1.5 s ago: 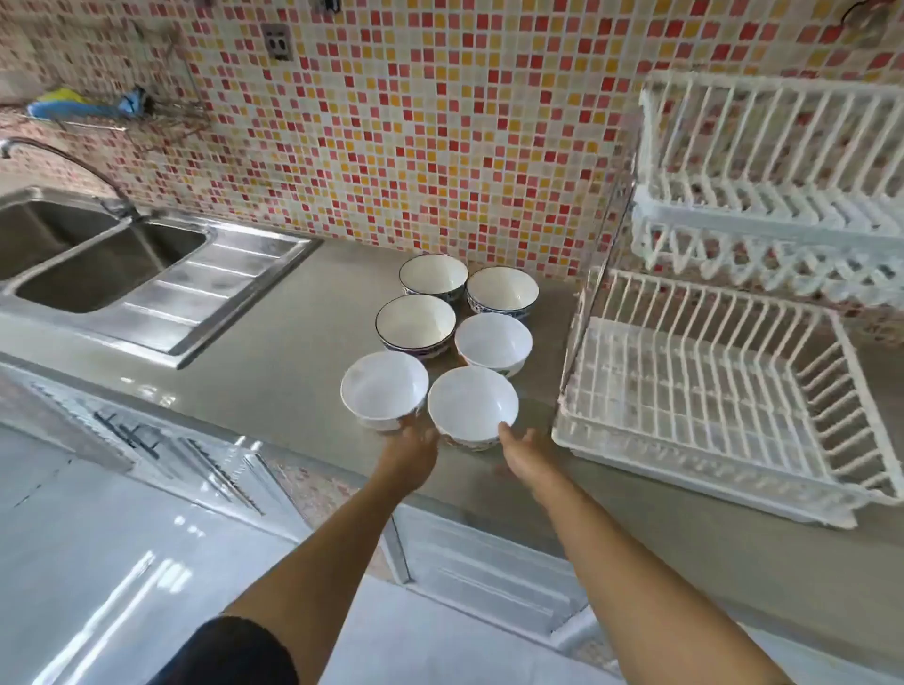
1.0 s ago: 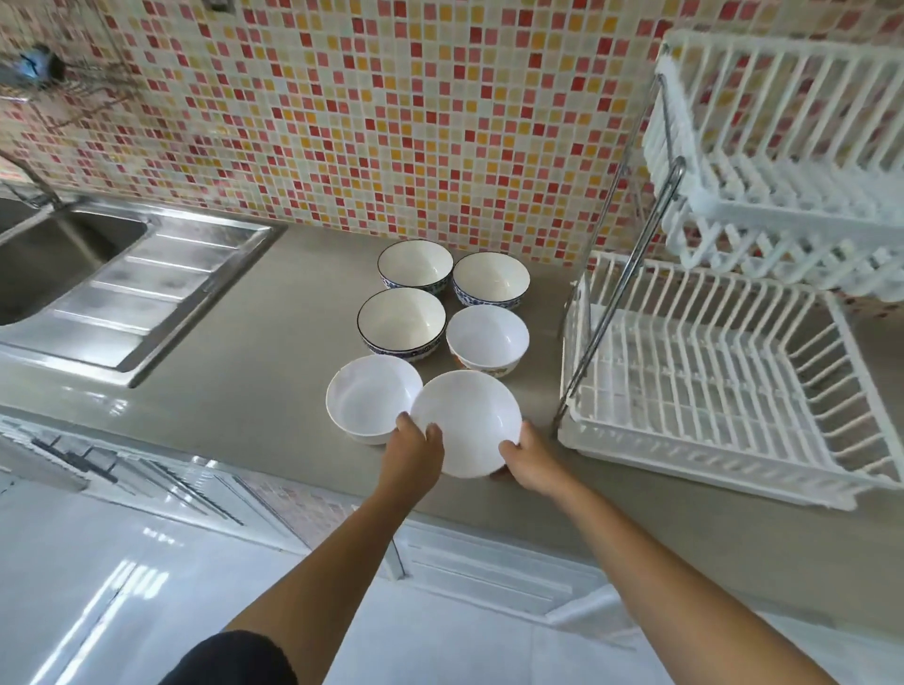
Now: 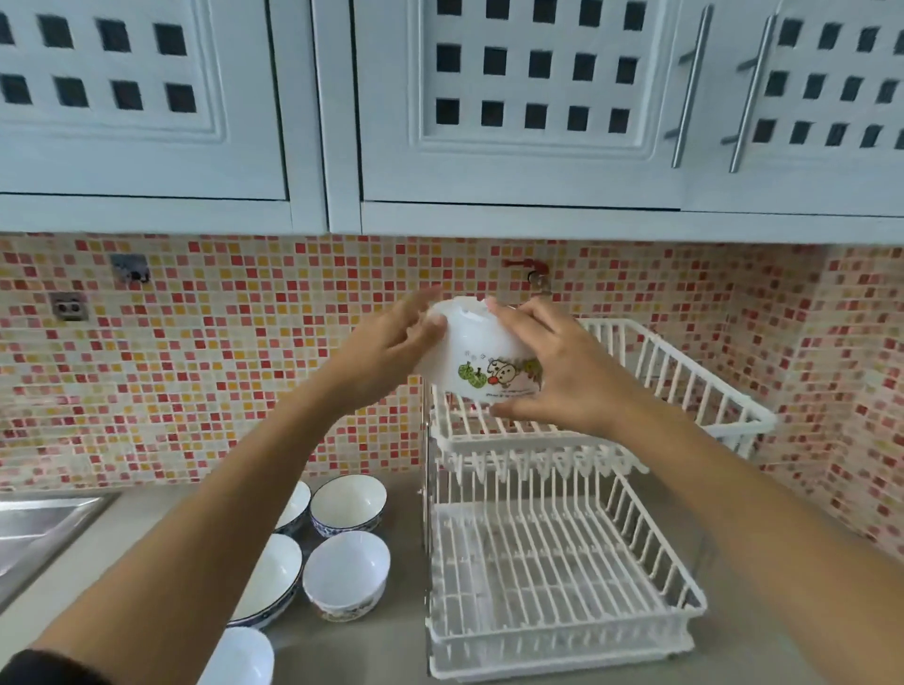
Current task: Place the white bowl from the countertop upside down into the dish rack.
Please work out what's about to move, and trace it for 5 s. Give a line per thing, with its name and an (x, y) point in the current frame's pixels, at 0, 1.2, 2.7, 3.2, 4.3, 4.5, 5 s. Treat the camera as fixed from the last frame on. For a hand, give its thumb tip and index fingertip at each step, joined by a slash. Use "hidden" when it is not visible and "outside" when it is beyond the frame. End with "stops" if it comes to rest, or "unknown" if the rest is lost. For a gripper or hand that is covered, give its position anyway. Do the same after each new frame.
white bowl with green cartoon print: (480, 352) (511, 387) hidden (507, 396) (507, 396) (507, 396) hidden
white bowl with brown and red cartoon print: (237, 661) hidden outside (207, 455) (523, 340) (518, 353) (515, 377)
left hand: (452, 319)/(448, 287) (504, 404)/(494, 356) outside (140, 457)/(142, 438) (525, 357)/(493, 317) (520, 372)/(491, 324) (510, 393)/(486, 336)
right hand: (491, 406)/(491, 292) (526, 417)/(526, 345) outside/(242, 684) (253, 473)/(273, 418) (536, 368)/(547, 306) (530, 382)/(532, 321) (535, 404)/(531, 338)

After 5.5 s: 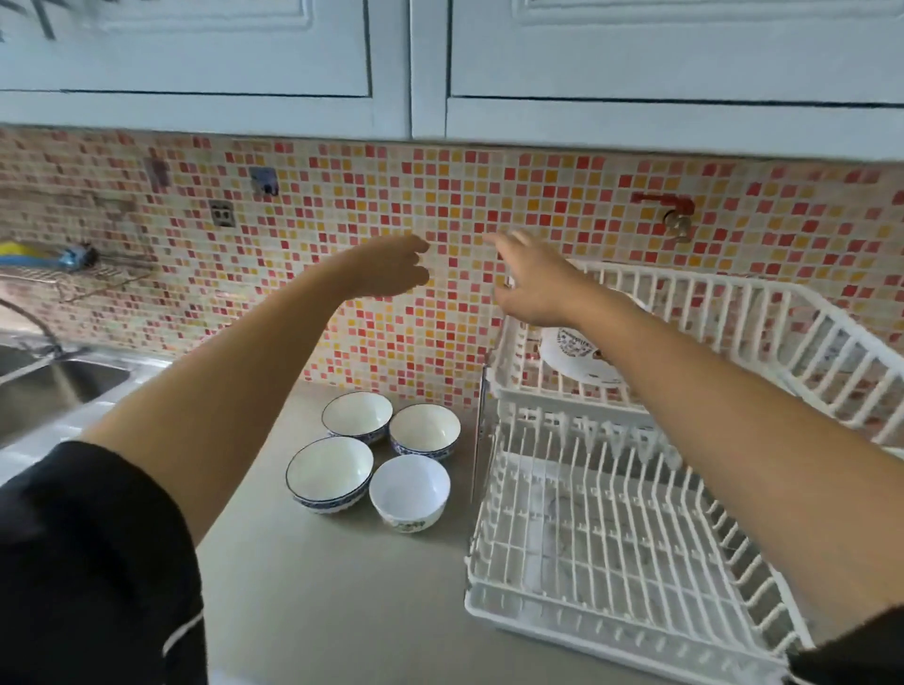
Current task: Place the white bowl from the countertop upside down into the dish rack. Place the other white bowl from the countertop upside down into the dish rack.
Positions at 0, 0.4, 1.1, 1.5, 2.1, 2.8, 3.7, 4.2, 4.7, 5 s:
white bowl with bear print: (410, 491) (410, 491) (410, 491) (409, 494) (384, 451) (467, 230) (643, 301) (645, 303) (617, 328) (609, 341)
left hand: (426, 269)/(427, 245) (315, 394)/(312, 389) (382, 511)/(377, 522) (381, 516)/(374, 522) (343, 463)/(327, 443) (379, 188)/(409, 178) (605, 296)/(606, 243) (649, 340)/(607, 244) (593, 382)/(588, 275) (583, 397)/(595, 282)
right hand: (493, 282)/(486, 225) (359, 378)/(374, 341) (425, 519)/(438, 510) (417, 508)/(436, 514) (406, 473)/(423, 449) (533, 269)/(521, 155) (700, 352)/(692, 263) (687, 346)/(685, 279) (651, 384)/(677, 296) (645, 402)/(668, 303)

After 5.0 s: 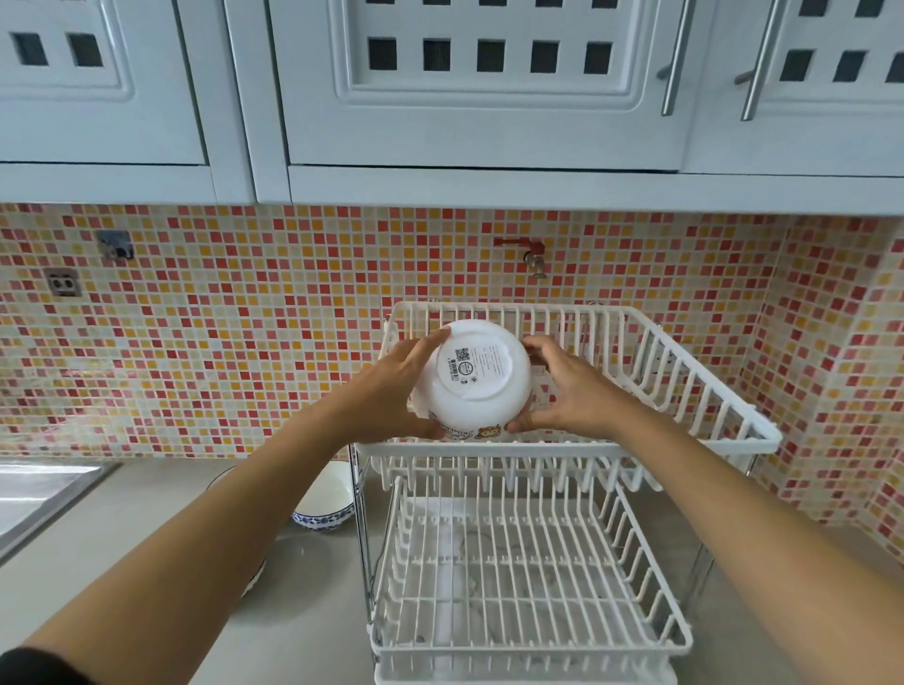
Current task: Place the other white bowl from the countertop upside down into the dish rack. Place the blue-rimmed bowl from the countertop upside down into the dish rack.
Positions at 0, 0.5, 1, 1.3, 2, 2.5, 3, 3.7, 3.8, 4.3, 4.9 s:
blue-rimmed bowl with dark patterned band: (230, 565) (230, 565) (230, 565) (230, 565) (230, 565) (230, 568) (239, 413) (431, 250) (503, 254) (604, 309) (586, 363)
left hand: (449, 436)/(448, 326) (444, 435)/(449, 331) (443, 381)/(424, 298) (311, 321)/(313, 289) (159, 516)/(147, 518) (145, 586)/(149, 574) (123, 417)/(144, 379) (296, 192)/(369, 171) (406, 221)/(449, 173) (618, 324)/(597, 271) (601, 386)/(583, 331)
right hand: (503, 432)/(515, 338) (500, 435)/(512, 338) (512, 400)/(518, 302) (341, 313)/(363, 257) (231, 520)/(284, 511) (218, 584)/(235, 563) (233, 433)/(260, 385) (468, 275)/(473, 191) (543, 293)/(538, 197) (654, 356)/(653, 249) (622, 393)/(608, 320)

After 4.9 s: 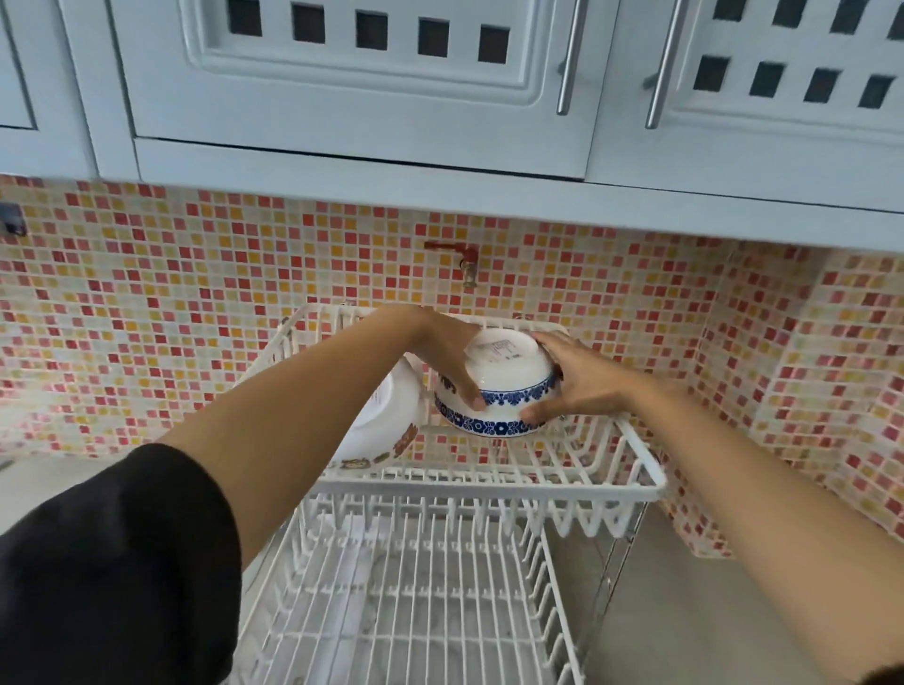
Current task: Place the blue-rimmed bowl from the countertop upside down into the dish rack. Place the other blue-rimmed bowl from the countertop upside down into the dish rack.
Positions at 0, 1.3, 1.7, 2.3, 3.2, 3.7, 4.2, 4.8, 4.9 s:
blue-rimmed bowl with dark patterned band: (496, 383) (486, 412) stops
blue-rimmed floral bowl: (227, 510) (227, 510) (227, 510) (227, 510) (230, 502) (166, 469) (19, 363) (242, 238) (325, 242)
left hand: (492, 412)/(493, 348) (470, 388)/(483, 332) unknown
right hand: (517, 421)/(519, 337) (550, 420)/(525, 344) unknown

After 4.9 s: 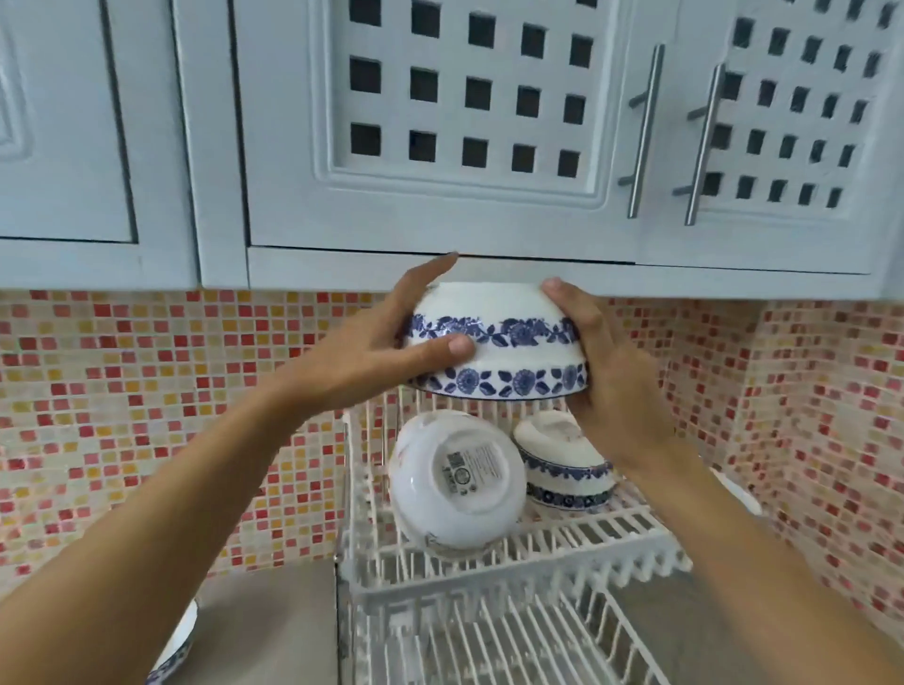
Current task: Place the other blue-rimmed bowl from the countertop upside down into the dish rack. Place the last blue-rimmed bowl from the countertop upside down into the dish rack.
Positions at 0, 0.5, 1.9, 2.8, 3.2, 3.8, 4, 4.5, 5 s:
blue-rimmed floral bowl: (494, 340) (614, 380) (574, 448) hidden hidden hidden hidden hidden hidden
blue-rimmed floral bowl: (174, 643) (174, 643) (174, 643) (174, 643) (174, 643) (132, 653) (107, 669) (122, 506) (392, 335)
left hand: (471, 344)/(467, 259) (609, 392)/(583, 344) (587, 459)/(553, 406) (62, 502)/(71, 506) (48, 662)/(28, 682) outside (22, 659)/(24, 651) (4, 492)/(18, 473) (257, 326)/(309, 287)
right hand: (537, 365)/(544, 281) (656, 418)/(637, 320) (613, 472)/(575, 392) (171, 495)/(186, 476) (160, 622)/(206, 621) (161, 668)/(180, 656) (154, 654)/(162, 634) (153, 481)/(148, 444) (447, 344)/(427, 273)

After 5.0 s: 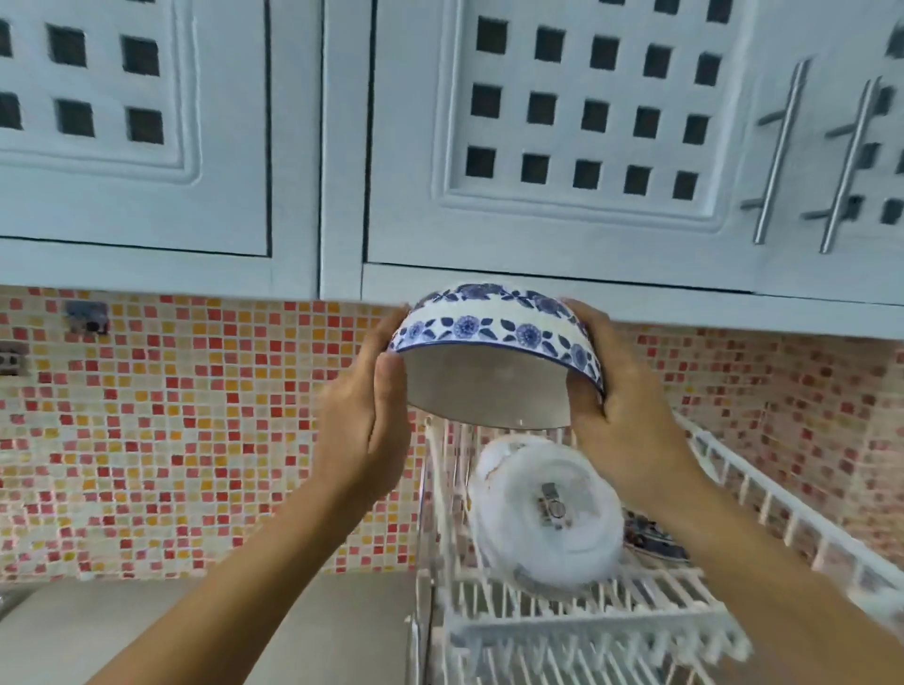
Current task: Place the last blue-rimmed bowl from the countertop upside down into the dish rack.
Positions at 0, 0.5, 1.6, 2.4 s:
blue-rimmed floral bowl: (497, 356) (783, 404) (717, 503) (709, 503)
left hand: (393, 342)/(433, 305) (870, 428)/(802, 353) (729, 577)/(706, 433) (604, 599)/(588, 444)
right hand: (560, 370)/(545, 296) (805, 432)/(827, 348) (764, 582)/(720, 433) (749, 582)/(713, 426)

